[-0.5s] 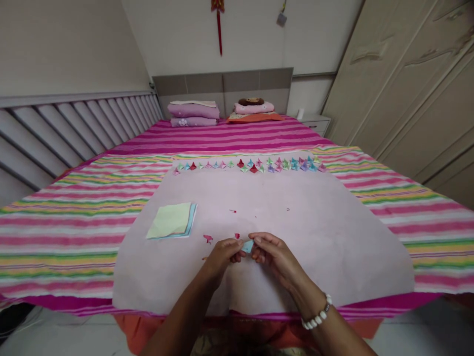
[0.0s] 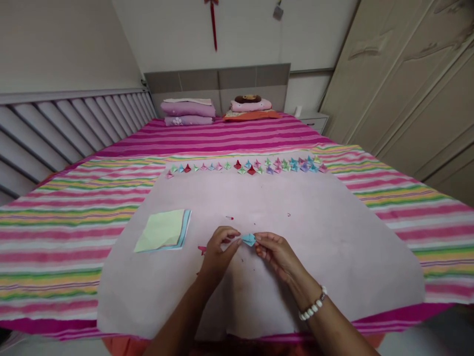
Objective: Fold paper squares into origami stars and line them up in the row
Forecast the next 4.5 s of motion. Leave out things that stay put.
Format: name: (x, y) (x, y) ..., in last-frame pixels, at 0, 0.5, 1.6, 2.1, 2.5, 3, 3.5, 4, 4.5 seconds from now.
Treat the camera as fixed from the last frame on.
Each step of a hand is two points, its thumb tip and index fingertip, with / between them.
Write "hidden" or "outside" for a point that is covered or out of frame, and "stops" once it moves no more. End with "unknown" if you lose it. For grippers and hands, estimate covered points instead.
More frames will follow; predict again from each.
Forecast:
light blue origami star: (249, 239) (247, 225) (247, 227) (248, 226) (249, 226) (250, 226) (237, 182) (233, 167) hidden
left hand: (241, 239)/(242, 236) (243, 228)/(248, 230) (242, 229)/(245, 230) (239, 233)/(246, 230) (240, 231)/(246, 228) (238, 236)/(243, 238) (231, 191)/(233, 190) (232, 173)/(229, 172) unknown
right hand: (255, 237)/(254, 237) (250, 226)/(251, 226) (251, 228)/(250, 229) (254, 229)/(251, 230) (256, 231)/(253, 229) (256, 231)/(253, 228) (254, 226)/(255, 220) (255, 226)/(255, 223) (254, 227)/(253, 224)

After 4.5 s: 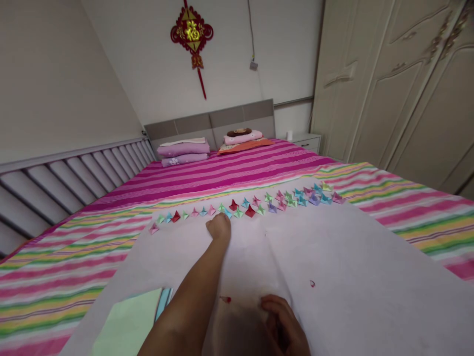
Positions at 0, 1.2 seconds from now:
right hand: (264, 320)/(262, 310) (257, 323)/(258, 328)

